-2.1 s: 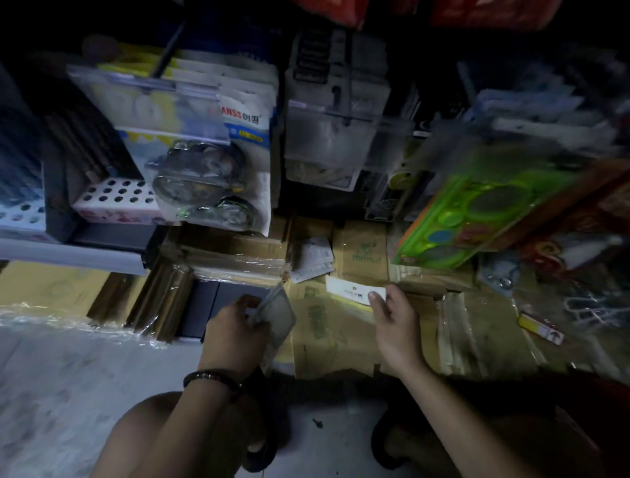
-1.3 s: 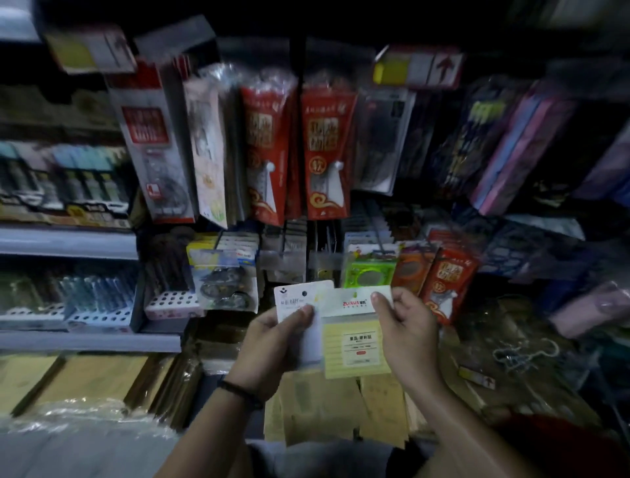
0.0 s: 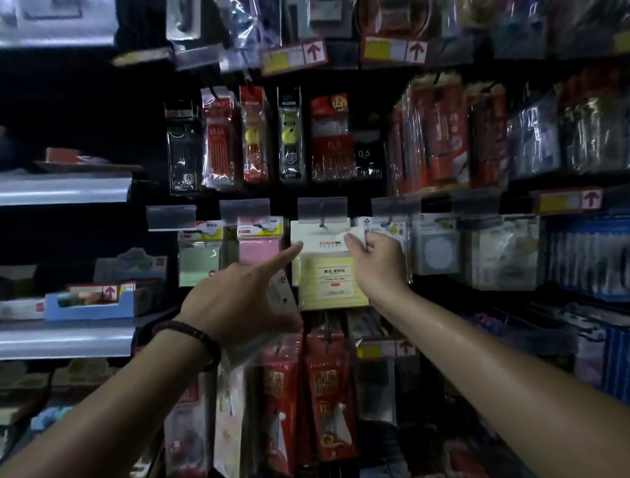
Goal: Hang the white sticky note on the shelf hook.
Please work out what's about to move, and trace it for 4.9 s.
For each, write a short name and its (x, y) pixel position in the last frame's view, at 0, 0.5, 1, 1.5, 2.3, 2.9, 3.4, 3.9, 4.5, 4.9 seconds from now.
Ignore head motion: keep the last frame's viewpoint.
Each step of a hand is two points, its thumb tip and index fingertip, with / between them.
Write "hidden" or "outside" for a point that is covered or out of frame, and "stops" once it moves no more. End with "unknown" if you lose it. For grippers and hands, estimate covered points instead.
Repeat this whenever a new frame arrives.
yellow sticky note pack: (330, 267) (321, 249) (317, 252) (324, 253) stops
gray-green sticky note pack with white center: (280, 301) (283, 280) (284, 299) (306, 302) (476, 269) (469, 238) (466, 236) (468, 242) (442, 242) (442, 246)
left hand: (304, 327)/(302, 235) (295, 313)/(306, 220) (303, 316)/(297, 256) (308, 277)/(300, 255) (467, 287)/(456, 241) (460, 270)/(446, 224) (468, 266)/(449, 226) (474, 267)/(461, 218) (457, 288)/(442, 273) (409, 353)/(402, 328)
right hand: (347, 233)/(358, 260) (340, 217)/(345, 242) (330, 223)/(348, 245) (358, 242)/(362, 263) (492, 272)/(496, 257) (480, 240)/(491, 216) (487, 235)/(483, 217) (476, 237)/(479, 218) (442, 247)/(459, 223) (451, 273)/(452, 254)

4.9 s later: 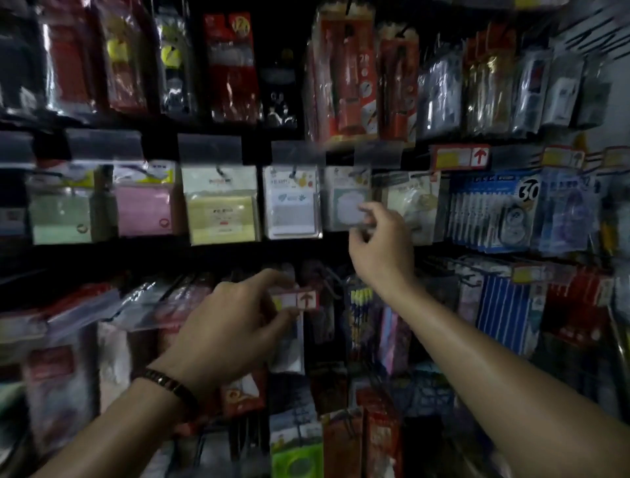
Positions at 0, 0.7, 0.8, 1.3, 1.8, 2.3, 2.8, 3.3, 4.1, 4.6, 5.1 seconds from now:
white sticky note pack with pink design: hidden hidden hidden hidden hidden hidden outside outside (283, 434) (309, 268) (292, 198)
white sticky note pack with pear design: hidden hidden hidden hidden hidden hidden hidden outside (240, 441) (225, 289) (224, 241)
white sticky note pack with leaf design: hidden hidden hidden hidden hidden hidden hidden hidden (211, 439) (175, 282) (179, 227)
left hand: (297, 305)/(294, 281) outside outside outside outside outside outside outside (240, 457)/(242, 419) (209, 298)/(208, 273) (205, 238)/(204, 217)
right hand: (354, 227)/(357, 208) outside outside outside outside outside outside outside (300, 438)/(295, 405) (329, 277)/(325, 247) (311, 208)/(306, 177)

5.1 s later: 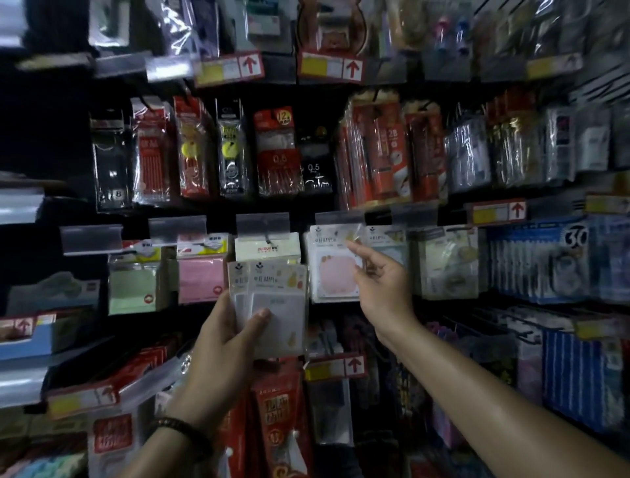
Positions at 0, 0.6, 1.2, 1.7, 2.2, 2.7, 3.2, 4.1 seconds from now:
white sticky note pack with pear design: (278, 309) (287, 306) (300, 298) (342, 270) (335, 267) (337, 260) hidden hidden
white sticky note pack with leaf design: (239, 299) (250, 295) (264, 295) (272, 289) (264, 284) (312, 286) (337, 260) (330, 258)
left hand: (262, 308)/(260, 288) (271, 303)/(272, 285) (287, 300)/(284, 283) (280, 293)/(265, 277) (268, 297)/(238, 273) (305, 300)/(295, 271) (331, 281)/(322, 245) (358, 303)/(354, 255)
right hand: (353, 269)/(348, 242) (357, 265)/(347, 241) (332, 293)/(343, 258) (358, 285)/(368, 238) (357, 268)/(358, 236) (350, 263)/(352, 240) (351, 280)/(361, 235) (376, 294)/(379, 247)

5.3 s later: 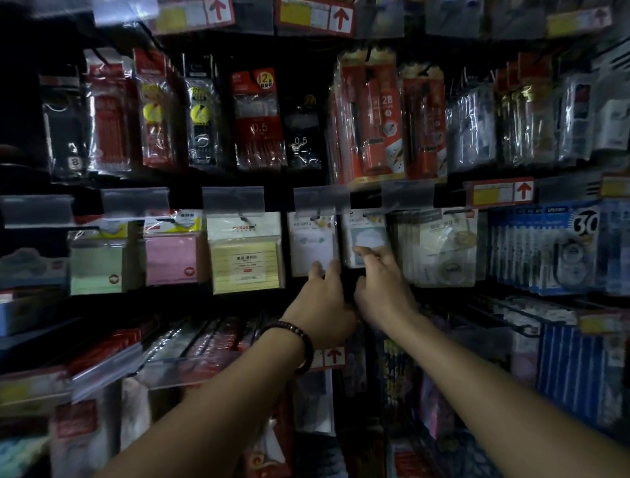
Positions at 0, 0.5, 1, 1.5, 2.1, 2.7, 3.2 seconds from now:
pink sticky note pack: (174, 247) (174, 247) (174, 246) (172, 243) (170, 246) (190, 243) (188, 246)
green sticky note pack: (99, 256) (99, 256) (99, 256) (99, 256) (95, 254) (127, 247) (128, 249)
left hand: (349, 308)/(334, 258) (233, 330)/(230, 261) (235, 299)/(236, 244) (199, 310)/(203, 266) (120, 307)/(113, 250) (145, 296)/(147, 242) (147, 302)/(147, 252)
right hand: (364, 277)/(356, 246) (273, 310)/(245, 252) (279, 287)/(245, 247) (270, 293)/(242, 253) (175, 302)/(139, 242) (176, 293)/(176, 243) (175, 292)/(174, 248)

